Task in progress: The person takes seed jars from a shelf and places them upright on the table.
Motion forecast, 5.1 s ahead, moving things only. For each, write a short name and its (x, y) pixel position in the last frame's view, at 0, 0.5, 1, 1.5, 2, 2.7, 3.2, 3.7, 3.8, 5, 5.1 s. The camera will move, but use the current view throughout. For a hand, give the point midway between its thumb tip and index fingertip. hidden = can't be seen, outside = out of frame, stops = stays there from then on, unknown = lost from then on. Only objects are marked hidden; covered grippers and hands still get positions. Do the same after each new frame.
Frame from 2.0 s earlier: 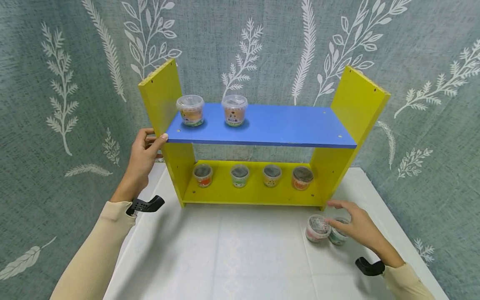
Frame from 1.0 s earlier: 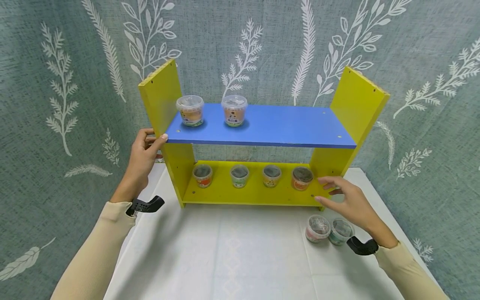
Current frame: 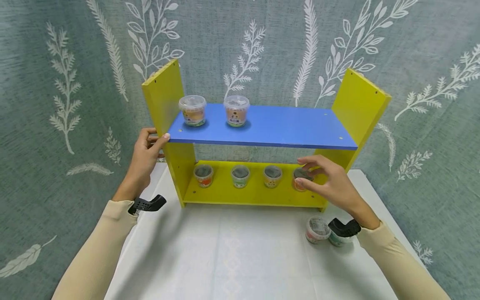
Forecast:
right hand: (291, 172) (283, 162) (270, 152) (262, 140) (252, 131) (244, 120) (241, 111) (236, 102) (235, 102) (231, 102) (231, 102)

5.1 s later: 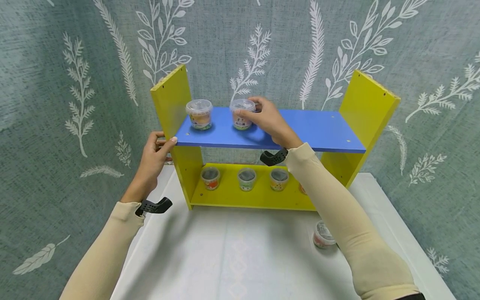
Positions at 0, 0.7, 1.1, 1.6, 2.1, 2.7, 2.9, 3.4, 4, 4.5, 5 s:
clear seed jar with peach label: (242, 114) (246, 115) (249, 116) (254, 121) (260, 126) (268, 133) (270, 136) (273, 140) (281, 149) (286, 157) (289, 166)
right hand: (236, 105) (240, 107) (243, 108) (248, 111) (254, 116) (262, 126) (265, 129) (269, 132) (276, 142) (281, 150) (285, 160)

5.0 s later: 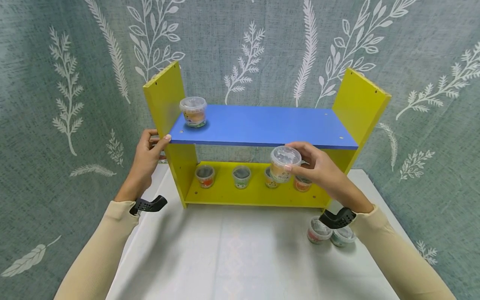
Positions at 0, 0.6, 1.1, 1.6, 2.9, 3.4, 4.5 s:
clear seed jar with peach label: (284, 163) (290, 179) (293, 192) (294, 203) (297, 214) (295, 219) (297, 225)
right hand: (280, 157) (285, 174) (287, 187) (288, 199) (290, 212) (288, 216) (289, 222)

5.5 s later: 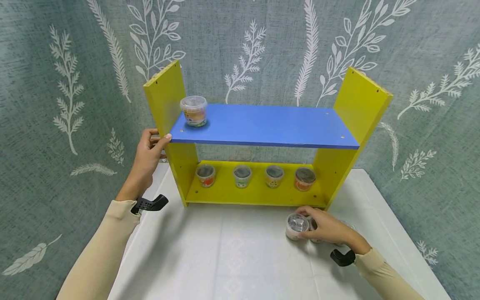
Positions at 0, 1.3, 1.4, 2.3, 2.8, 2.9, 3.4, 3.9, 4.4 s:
right hand: (289, 222) (295, 195) (294, 193) (277, 167) (261, 155) (259, 152) (247, 142) (237, 132) (225, 122)

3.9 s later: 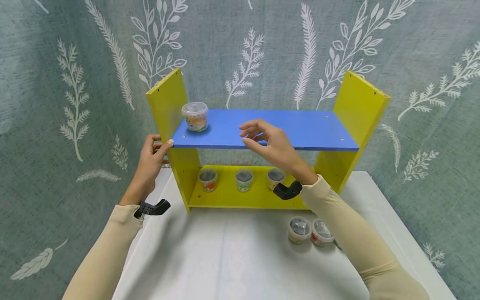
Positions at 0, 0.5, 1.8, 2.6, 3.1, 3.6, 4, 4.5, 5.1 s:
right hand: (236, 135) (224, 126) (198, 109) (192, 109) (190, 109) (189, 108) (189, 109) (193, 110) (195, 114)

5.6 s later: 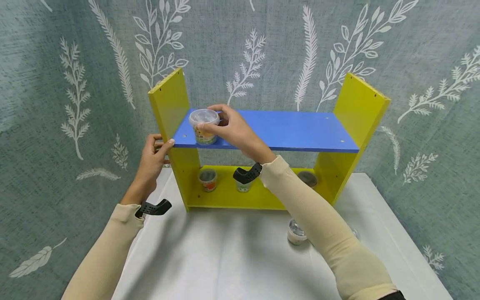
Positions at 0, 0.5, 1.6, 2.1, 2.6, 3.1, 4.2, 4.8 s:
clear seed jar with orange-yellow label: (205, 127) (209, 132) (221, 146) (231, 157) (242, 166) (251, 176) (268, 200) (273, 212)
right hand: (198, 118) (203, 126) (216, 140) (225, 150) (237, 159) (247, 170) (263, 194) (268, 207)

